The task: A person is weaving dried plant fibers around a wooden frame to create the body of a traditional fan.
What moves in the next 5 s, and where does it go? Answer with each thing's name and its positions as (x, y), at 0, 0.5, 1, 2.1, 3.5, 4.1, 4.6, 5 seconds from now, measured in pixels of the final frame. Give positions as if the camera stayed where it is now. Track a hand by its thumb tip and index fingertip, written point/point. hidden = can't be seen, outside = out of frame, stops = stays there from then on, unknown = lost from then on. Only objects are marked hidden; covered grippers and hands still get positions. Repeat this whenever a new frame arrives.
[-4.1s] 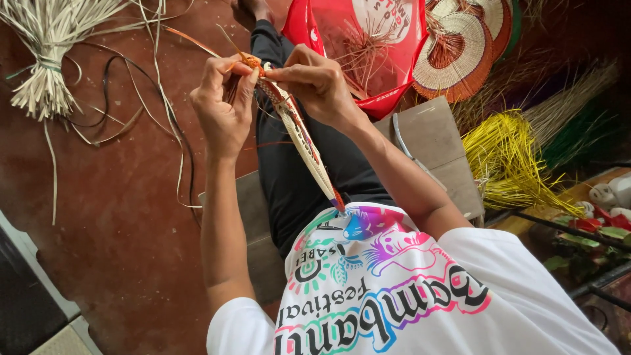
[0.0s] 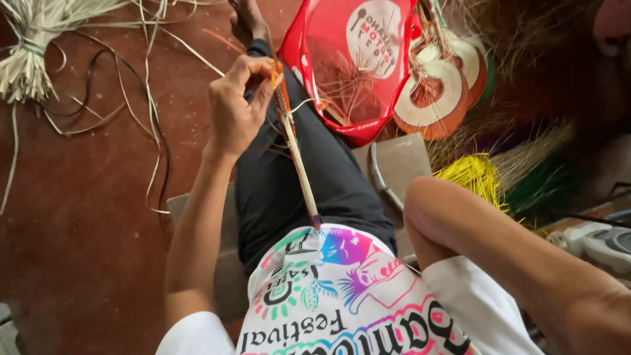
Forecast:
woven fan with orange braided handle: (295, 148) (298, 146) (308, 145) (295, 149) stops
left hand: (281, 79)/(273, 75) (278, 81)/(273, 73) (295, 75)/(287, 71) (270, 87)/(265, 80) (279, 84)/(274, 74) (278, 83)/(272, 76) stops

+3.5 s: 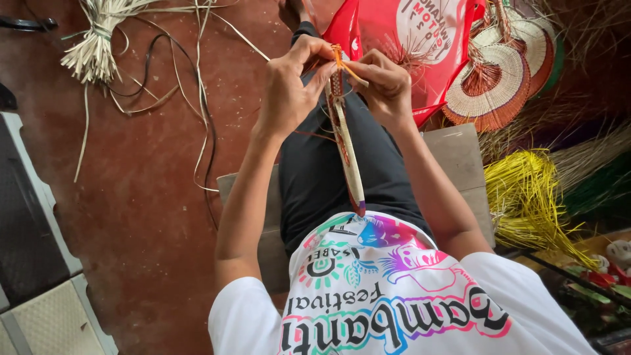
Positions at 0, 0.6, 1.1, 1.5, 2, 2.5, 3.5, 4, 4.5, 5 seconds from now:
left hand: (335, 67)/(331, 56) (333, 66)/(329, 58) (327, 65)/(322, 58) (330, 66)/(326, 60) (325, 68)/(323, 62) (346, 90)/(340, 86) (332, 64)/(319, 63) (332, 66)/(320, 64) (326, 71)/(321, 64) (337, 69)/(327, 67)
right hand: (346, 82)/(344, 65) (346, 84)/(341, 68) (341, 82)/(336, 68) (341, 83)/(338, 70) (338, 79)/(337, 71) (339, 80)/(336, 70) (336, 74)/(333, 71) (339, 85)/(335, 76) (332, 74)/(337, 71) (346, 100)/(353, 103)

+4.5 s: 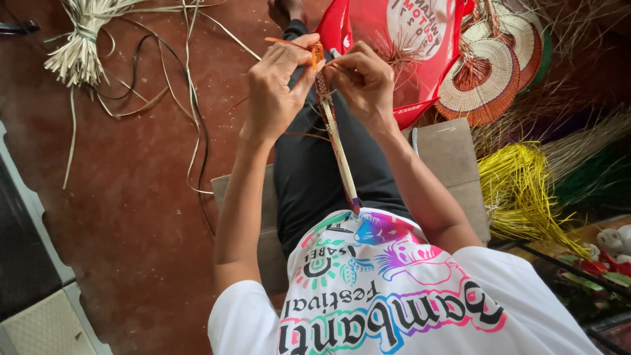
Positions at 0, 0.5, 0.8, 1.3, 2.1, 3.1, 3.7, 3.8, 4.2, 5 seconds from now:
woven fan with orange braided handle: (333, 133) (336, 133) (336, 132) (339, 134) (340, 131) (354, 129) stops
left hand: (317, 69)/(312, 63) (328, 67)/(318, 66) (331, 69)/(316, 61) (335, 74)/(322, 73) (339, 62)/(333, 40) (355, 49)/(365, 29) (352, 50)/(361, 31) (352, 50)/(360, 33) (352, 49)/(360, 33) (346, 54)/(356, 35)
right hand: (324, 72)/(328, 69) (339, 99)/(346, 101) (340, 99)/(335, 94) (343, 81)/(341, 81) (369, 98)/(362, 99) (374, 72)/(375, 51) (371, 78)/(373, 55) (378, 76)/(378, 55) (379, 73)/(382, 53) (366, 78)/(364, 54)

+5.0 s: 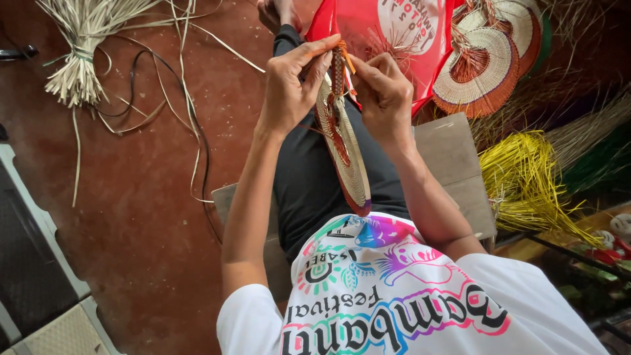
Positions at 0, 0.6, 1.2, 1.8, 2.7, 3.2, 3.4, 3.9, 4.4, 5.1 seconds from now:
left hand: (328, 58)/(336, 38) (332, 53)/(329, 48) (328, 52)/(327, 49) (337, 55)/(326, 71) (326, 57)/(318, 53) (322, 55)/(317, 50) (323, 55)/(317, 51) (327, 53)/(319, 49) (327, 50)/(322, 43) (335, 59)/(328, 55)
right hand: (351, 80)/(347, 56) (338, 78)/(338, 59) (338, 70)/(337, 63) (335, 74)/(335, 67) (331, 74)/(336, 68) (331, 70)/(336, 71) (329, 72)/(336, 73) (327, 84)/(336, 81) (326, 84)/(334, 80) (327, 70)/(340, 76)

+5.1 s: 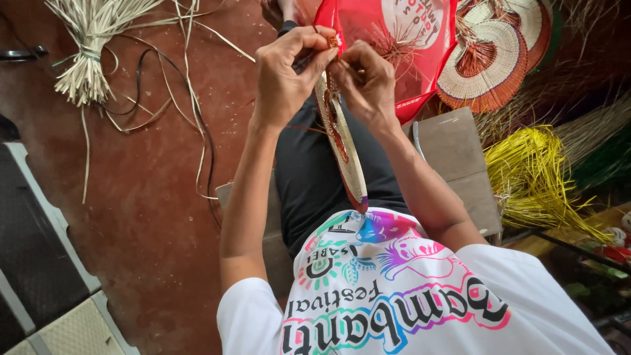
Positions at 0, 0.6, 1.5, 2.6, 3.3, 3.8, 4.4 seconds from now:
left hand: (336, 54)/(328, 50) (335, 58)/(320, 57) (340, 49)/(326, 47) (341, 51)/(325, 51) (328, 49)/(319, 41) (348, 81)/(342, 77) (328, 51)/(318, 48)
right hand: (328, 66)/(342, 72) (337, 99)/(345, 103) (355, 80)/(349, 61) (348, 75)/(345, 63) (343, 71)/(342, 66) (338, 73)/(338, 62) (333, 68)/(337, 67)

